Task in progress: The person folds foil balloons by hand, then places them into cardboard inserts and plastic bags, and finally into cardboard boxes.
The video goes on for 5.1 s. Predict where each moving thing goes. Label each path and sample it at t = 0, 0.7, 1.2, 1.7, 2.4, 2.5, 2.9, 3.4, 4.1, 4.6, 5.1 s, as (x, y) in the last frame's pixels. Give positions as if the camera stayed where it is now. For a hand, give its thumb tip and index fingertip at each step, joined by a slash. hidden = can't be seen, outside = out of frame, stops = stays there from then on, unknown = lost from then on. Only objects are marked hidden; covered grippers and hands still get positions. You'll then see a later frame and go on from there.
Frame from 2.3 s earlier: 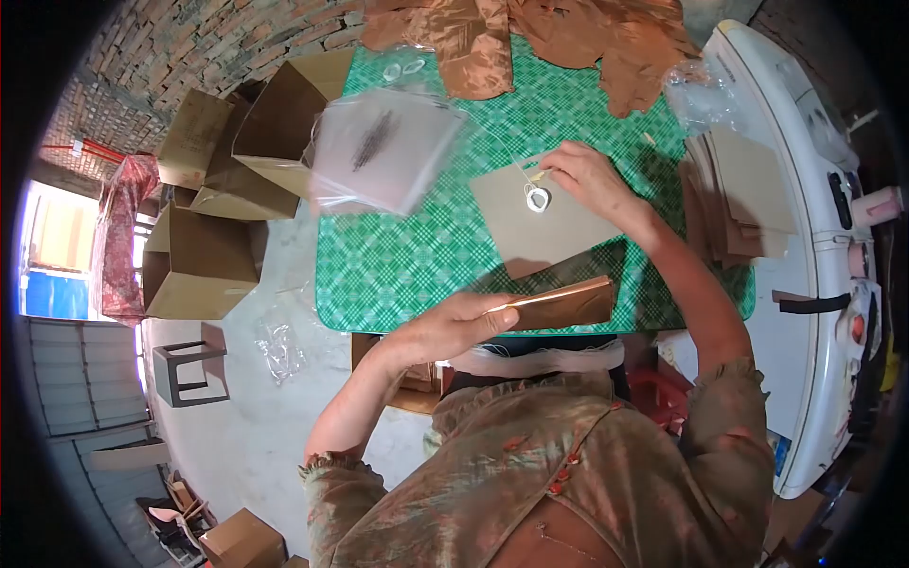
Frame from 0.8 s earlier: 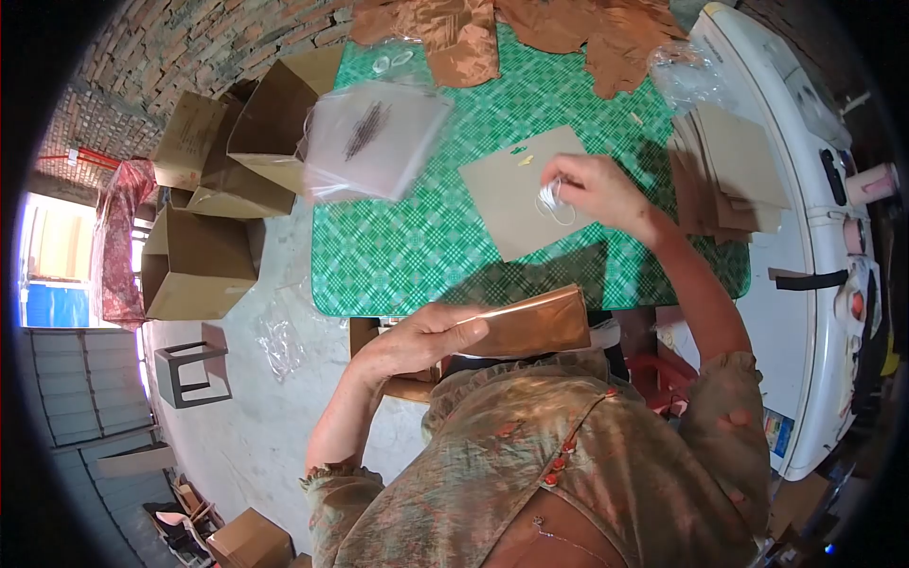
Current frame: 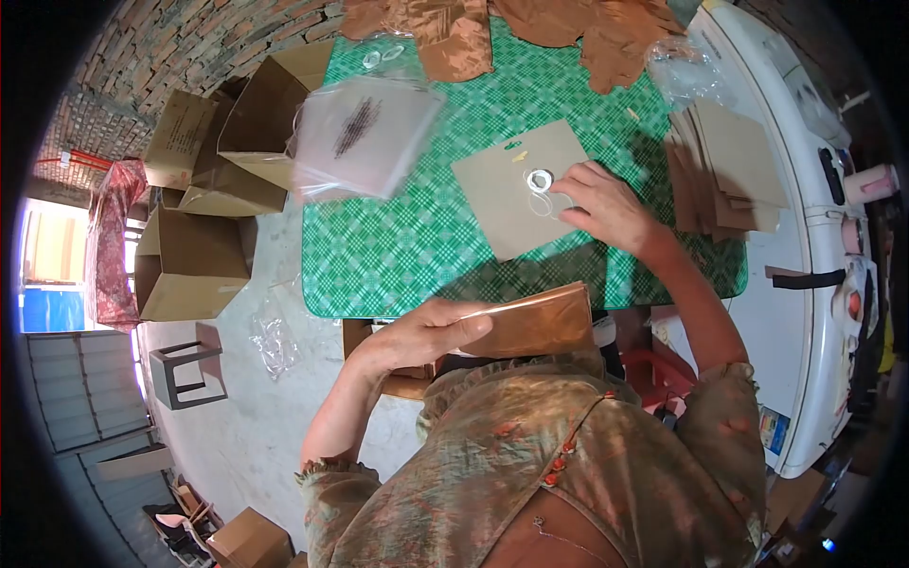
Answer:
folded copper foil balloon: (534, 322) (521, 310) (528, 286) (534, 234) (534, 226) (533, 229) (529, 232) (536, 211) stops
cardboard insert with hang slot: (528, 189) (525, 196) (528, 201) (525, 195) (533, 203) (534, 208) stops
left hand: (491, 319)/(490, 334) (486, 304)/(487, 322) (496, 269)/(492, 289) (509, 200)/(519, 210) (504, 189)/(516, 193) (502, 190)/(514, 194) (514, 179)/(526, 180) (501, 160)/(504, 170) (498, 170)/(492, 174) (488, 166)/(482, 176) (490, 169)/(490, 171)
right hand: (568, 209)/(559, 187) (523, 158)/(520, 155) (524, 160)/(522, 155) (516, 158)/(518, 153) (574, 176)/(568, 158) (565, 180)/(559, 162) (572, 171)/(568, 177) (569, 161)/(569, 172) (568, 158)/(577, 170) stops

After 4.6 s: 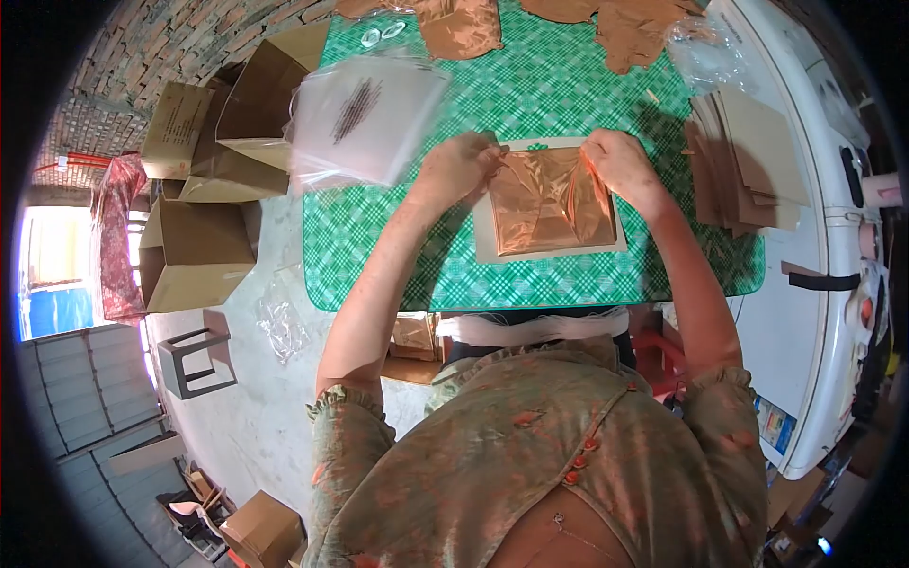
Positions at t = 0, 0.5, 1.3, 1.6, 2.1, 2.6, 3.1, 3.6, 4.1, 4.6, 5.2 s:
left hand: (498, 151)/(492, 161) (501, 153)/(501, 154) (542, 167)/(538, 133) (573, 212)/(572, 160) (580, 225)/(571, 166) (580, 226)/(572, 166) (581, 232)/(580, 174) (582, 232)/(585, 176) (581, 233)/(584, 176) (582, 232)/(583, 168) (584, 232)/(584, 176)
right hand: (585, 145)/(590, 153) (585, 144)/(591, 150) (585, 142)/(592, 150) (588, 143)/(590, 150) (595, 139)/(596, 154) (610, 161)/(608, 157) (602, 161)/(602, 161) (589, 148)/(600, 164) (592, 153)/(597, 151) (587, 145)/(597, 162) (595, 154)/(605, 160)

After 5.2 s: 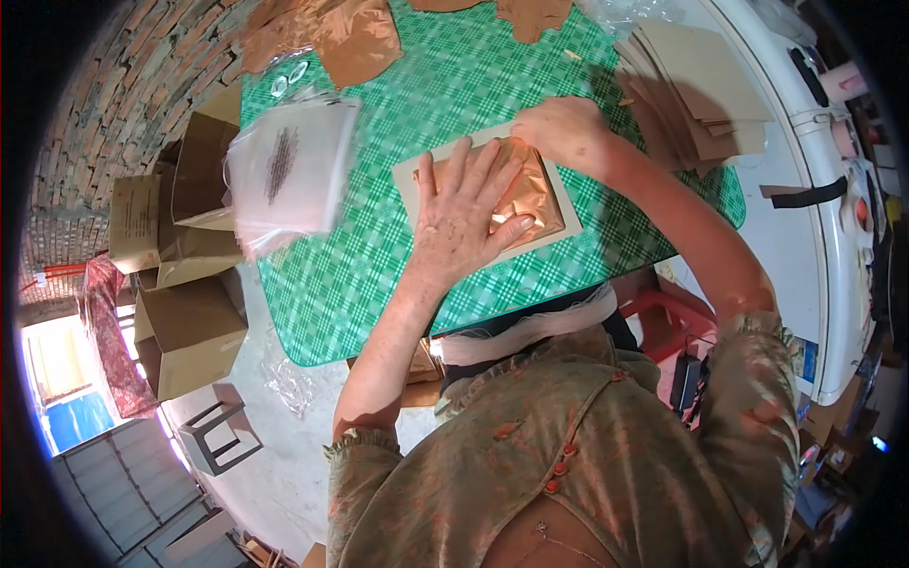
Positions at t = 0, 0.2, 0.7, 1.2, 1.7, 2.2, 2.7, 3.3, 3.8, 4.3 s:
folded copper foil balloon: (490, 195) (491, 195) (501, 217) (505, 238) (495, 242) (494, 247) (494, 248) (498, 247) stops
cardboard insert with hang slot: (486, 193) (487, 193) (496, 216) (502, 237) (492, 242) (492, 245) (490, 247) (494, 246) stops
left hand: (530, 222)/(515, 162) (528, 221)/(515, 163) (526, 231)/(523, 179) (531, 259)/(527, 200) (525, 258)/(513, 205) (407, 245)/(406, 218) (422, 235)/(416, 220) (434, 220)/(425, 215) (435, 213)/(423, 212) (426, 206)/(418, 218)
right hand: (524, 135)/(538, 138) (522, 128)/(529, 115) (539, 201)/(528, 149) (498, 288)/(501, 205) (485, 254)/(500, 178) (478, 259)/(476, 192) stops

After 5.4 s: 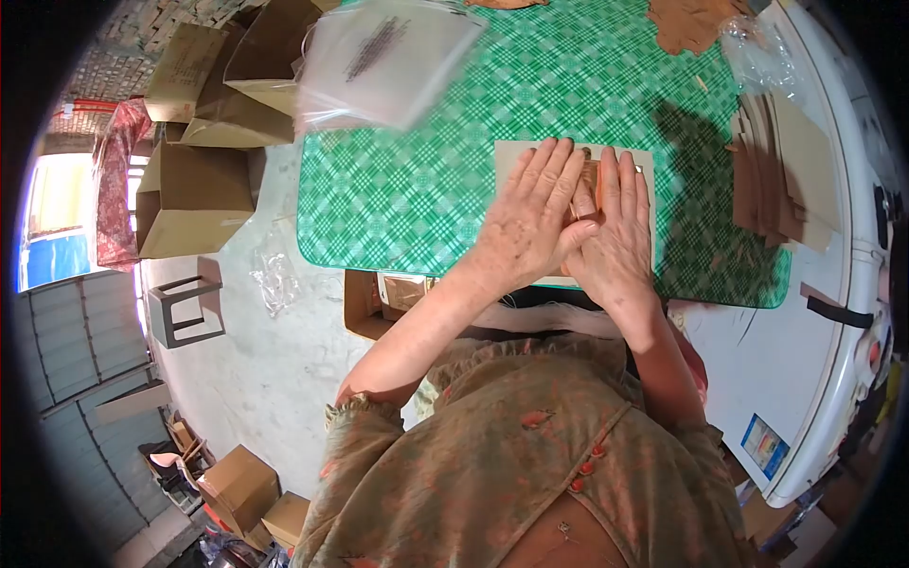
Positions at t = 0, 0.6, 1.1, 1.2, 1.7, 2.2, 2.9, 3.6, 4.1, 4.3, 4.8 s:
folded copper foil balloon: (577, 214) (587, 220) (593, 254) (593, 261) (590, 270) (595, 272) (644, 261) (652, 258) (650, 258) (640, 286) (622, 317)
cardboard insert with hang slot: (574, 212) (583, 217) (590, 252) (590, 259) (587, 267) (591, 265) (643, 255) (648, 256) (647, 256) (637, 284) (616, 314)
clear plastic bag: hidden hidden hidden hidden hidden (380, 58) (477, 137) (495, 157) (500, 158) (508, 160) (515, 167)
left hand: (597, 224)/(581, 153) (593, 221)/(582, 156) (591, 254)/(583, 191) (591, 263)/(583, 201) (551, 213)/(533, 151) (410, 81)/(402, 80) (520, 184)/(517, 178) (545, 233)/(539, 212) (539, 228)/(540, 212) (550, 226)/(543, 218) (559, 227)/(550, 218)
right hand: (565, 218)/(580, 157) (613, 214)/(639, 168) (604, 345)/(608, 332) (592, 333)/(580, 325) (603, 291)/(565, 288) (609, 295)/(585, 282) (641, 300)/(633, 276) (667, 279)/(645, 260) (664, 280)/(636, 268) (663, 302)/(632, 295) (653, 320)/(630, 321)

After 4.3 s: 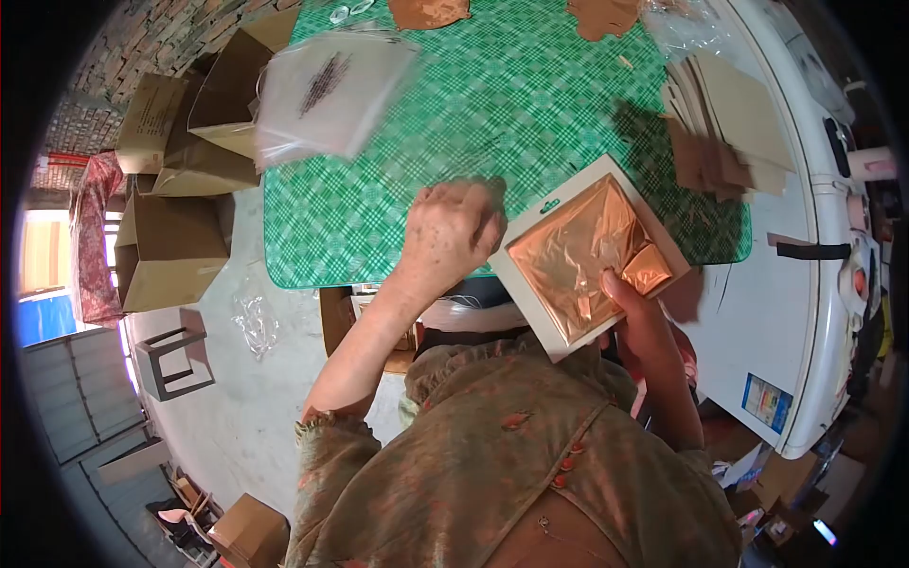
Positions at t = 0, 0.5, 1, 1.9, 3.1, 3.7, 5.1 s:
folded copper foil balloon: (589, 258) (577, 291) (579, 290) (574, 267) (562, 256) (548, 247) (481, 215)
cardboard insert with hang slot: (587, 257) (570, 290) (572, 288) (570, 267) (557, 256) (544, 247) (478, 212)
clear plastic bag: (442, 162) (449, 167) (447, 169) (457, 186) (459, 186) (473, 196) (478, 209)
left hand: (490, 216)/(482, 209) (498, 216)/(488, 208) (493, 219)/(484, 208) (495, 241)/(486, 235) (513, 225)/(504, 218) (512, 241)/(510, 223) (417, 224)/(413, 200)
right hand: (615, 268)/(585, 270) (607, 287)/(587, 295) (610, 290)/(595, 287) (591, 280)/(574, 282) (577, 268)/(562, 276) (560, 266)/(534, 268) (719, 68)/(714, 76)

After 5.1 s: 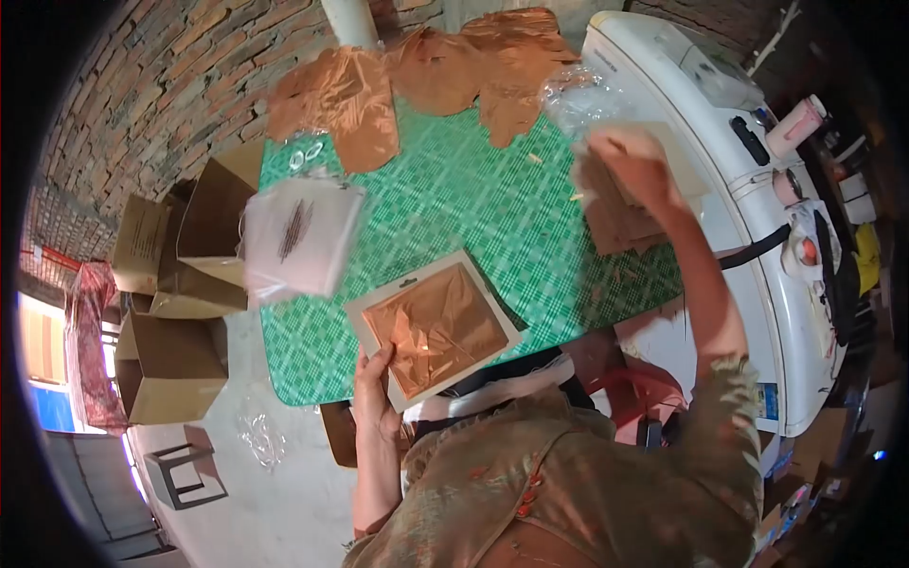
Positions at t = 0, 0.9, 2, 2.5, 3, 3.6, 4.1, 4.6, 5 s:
folded copper foil balloon: (435, 329) (437, 321) (451, 375) (456, 384) (476, 407) (484, 419) (479, 396) (479, 390) (476, 389)
cardboard insert with hang slot: (432, 328) (436, 320) (449, 374) (456, 382) (476, 405) (480, 416) (474, 393) stops
clear plastic bag: (432, 325) (434, 316) (447, 370) (454, 379) (475, 402) (480, 415) (474, 393) stops
left hand: (387, 346)/(382, 327) (399, 342)/(393, 326) (412, 394)/(412, 378) (414, 413)/(413, 390) (424, 429)/(425, 404) (437, 446)/(440, 426) (424, 424)/(430, 418) (425, 417)/(428, 408) (421, 410)/(426, 408)
right hand: (600, 145)/(600, 151) (584, 88)/(576, 77) (512, 439)/(504, 440) (547, 436)/(544, 435) (532, 379)/(517, 374) (546, 407)/(537, 413) (538, 384)/(554, 399) (538, 381)/(535, 388) (537, 386)/(541, 391)

